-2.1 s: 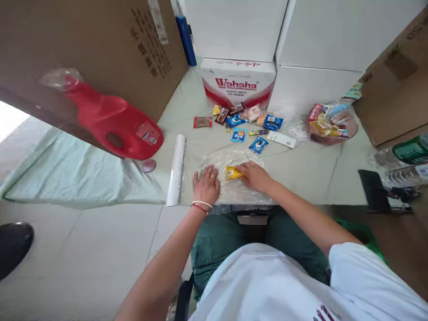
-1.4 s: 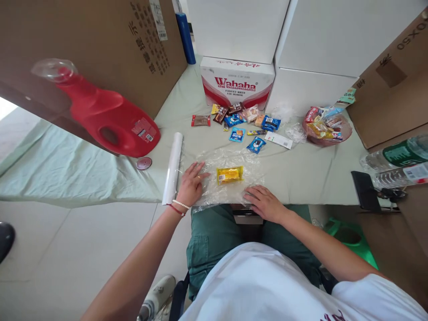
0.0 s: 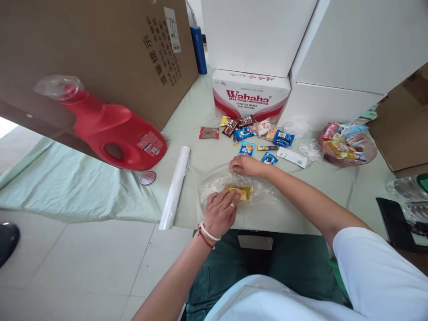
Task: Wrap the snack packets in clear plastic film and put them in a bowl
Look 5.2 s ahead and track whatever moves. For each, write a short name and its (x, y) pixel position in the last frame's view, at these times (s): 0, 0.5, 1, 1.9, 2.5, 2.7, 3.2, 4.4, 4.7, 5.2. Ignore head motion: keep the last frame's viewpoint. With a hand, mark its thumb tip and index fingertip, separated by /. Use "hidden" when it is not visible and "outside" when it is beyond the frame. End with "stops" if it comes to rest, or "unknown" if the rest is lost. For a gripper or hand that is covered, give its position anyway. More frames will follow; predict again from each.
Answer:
yellow snack packet: (239, 193) (237, 192) (225, 192) (234, 191) (236, 186) (265, 175) (359, 144) (372, 148) stops
clear plastic film sheet: (237, 187) (234, 187) (226, 192) (243, 192) (241, 186) (269, 177) (360, 143) (372, 148) stops
clear plastic film sheet: (310, 148) (310, 148) (310, 148) (310, 148) (310, 148) (310, 148) (310, 148) (316, 181) (306, 191) (271, 205)
left hand: (232, 206)/(239, 197) (229, 196)/(235, 188) (197, 190)/(198, 186) (238, 208)/(244, 193) (215, 205)/(217, 203) (220, 201)/(220, 198) (219, 204)/(219, 196) (220, 203)/(221, 200) (221, 203)/(221, 201) (264, 199)/(261, 205)
right hand: (232, 171)/(230, 173) (230, 173)/(228, 176) (236, 201)/(226, 202) (260, 191)/(258, 190) (232, 193)/(231, 186) (269, 176)/(264, 169) (371, 136)/(366, 135) (324, 181)/(323, 180) (314, 191)/(313, 191) (283, 201)/(274, 200)

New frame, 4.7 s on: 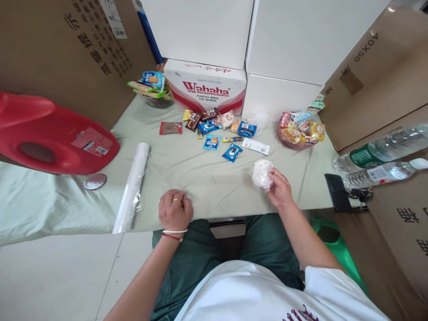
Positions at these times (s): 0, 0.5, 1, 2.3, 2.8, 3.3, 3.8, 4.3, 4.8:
clear plastic film sheet: (262, 174) (229, 190) (225, 191) (235, 188) (226, 183) (220, 178) (224, 184) (229, 192) (229, 192)
left hand: (184, 197)/(185, 195) (220, 185)/(221, 192) (198, 182)/(200, 187) (227, 187)/(225, 195) (197, 180)/(197, 186) (189, 182)/(185, 182) (207, 210)/(216, 210) (213, 200)/(215, 192) (211, 185)/(210, 171)
right hand: (268, 173)/(269, 173) (239, 185)/(235, 186) (246, 182)/(249, 182) (234, 189)/(236, 189) (251, 176)/(254, 178) (253, 179)/(257, 180) (252, 179)/(255, 180) (249, 176)/(252, 176) (252, 176)/(251, 166)

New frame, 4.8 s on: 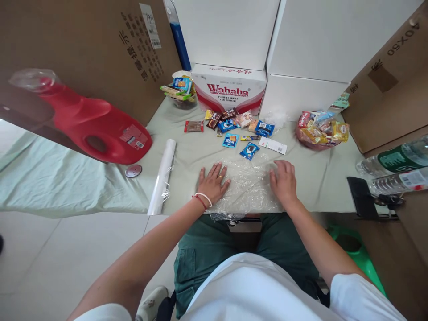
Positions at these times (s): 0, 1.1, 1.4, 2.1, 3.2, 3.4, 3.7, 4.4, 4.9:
clear plastic film sheet: (246, 187) (235, 185) stops
dark brown snack packets: (220, 118) (220, 118) (220, 118) (211, 124) (282, 163) (278, 166) (281, 166) (279, 168) (249, 146)
right hand: (269, 173)/(268, 164) (236, 137)/(230, 132) (232, 121)/(227, 113) (214, 123)/(210, 121) (283, 163)/(282, 157) (283, 169)/(279, 163) (291, 165)/(286, 155) (280, 177)/(281, 167) (251, 160)/(252, 153)

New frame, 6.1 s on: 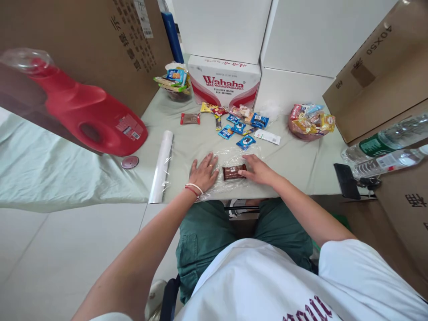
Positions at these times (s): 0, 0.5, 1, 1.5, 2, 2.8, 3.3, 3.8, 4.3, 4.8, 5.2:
clear plastic film sheet: (229, 174) (234, 173) (236, 169) (233, 168) (234, 172) (244, 172) (228, 166) (241, 161) (313, 123) (315, 121) (317, 120)
dark brown snack packets: (234, 172) (236, 173) (236, 173) (237, 172) (234, 170) (236, 170) (228, 166) (241, 161) (313, 123) (315, 121) (317, 120)
left hand: (216, 169)/(218, 157) (205, 197)/(215, 184) (193, 165)/(190, 160) (232, 180)/(238, 171) (209, 170)/(206, 167) (239, 185)/(243, 168) (233, 190)/(242, 179) (201, 182)/(205, 183) (207, 184)/(208, 184) stops
right hand: (240, 175)/(240, 159) (255, 183)/(254, 183) (261, 150)/(260, 147) (237, 161)/(230, 160) (238, 179)/(225, 178) (260, 176)/(261, 170) (230, 164)/(228, 166) (227, 167)/(226, 165) (321, 116)/(315, 117) unknown

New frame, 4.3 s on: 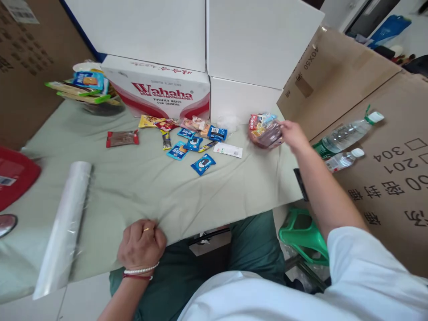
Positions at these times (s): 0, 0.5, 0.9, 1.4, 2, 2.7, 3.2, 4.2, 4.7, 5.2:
clear plastic film sheet: hidden hidden (226, 122) (239, 128) (217, 217) (216, 209) (217, 216) (211, 209) (201, 216) (207, 225)
crumpled clear plastic film: hidden hidden hidden (239, 126) (216, 202) (221, 174) (227, 148) stops
left hand: (155, 228)/(158, 226) (154, 227)/(157, 224) (156, 227)/(158, 225) (157, 225)/(159, 225) (214, 211)/(211, 215) (213, 219)/(205, 214) (208, 214)/(202, 214) (174, 215)/(166, 221) (198, 214)/(191, 220) (202, 226)/(197, 218)

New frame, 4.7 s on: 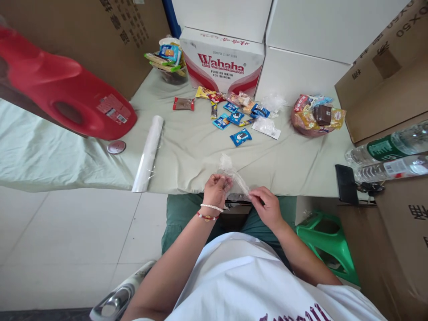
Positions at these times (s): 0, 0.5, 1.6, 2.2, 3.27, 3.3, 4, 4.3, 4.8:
clear plastic film sheet: (232, 177) (235, 185) (235, 187) (234, 174) (231, 161) (230, 161) (216, 158) (224, 160) (234, 164)
left hand: (229, 174)/(223, 179) (231, 184)/(228, 177) (230, 173)/(237, 169) (212, 159)/(219, 156) (229, 155)/(219, 141) (230, 155)/(221, 144) (193, 157)/(195, 152) (202, 167)/(218, 155) (216, 180)/(214, 160)
right hand: (250, 196)/(245, 197) (235, 179)/(232, 177) (245, 166)/(243, 166) (242, 165)/(248, 162) (234, 161)/(232, 163) (234, 161)/(232, 163) (237, 147)/(242, 151) (242, 149)/(245, 154) (261, 145)/(258, 145)

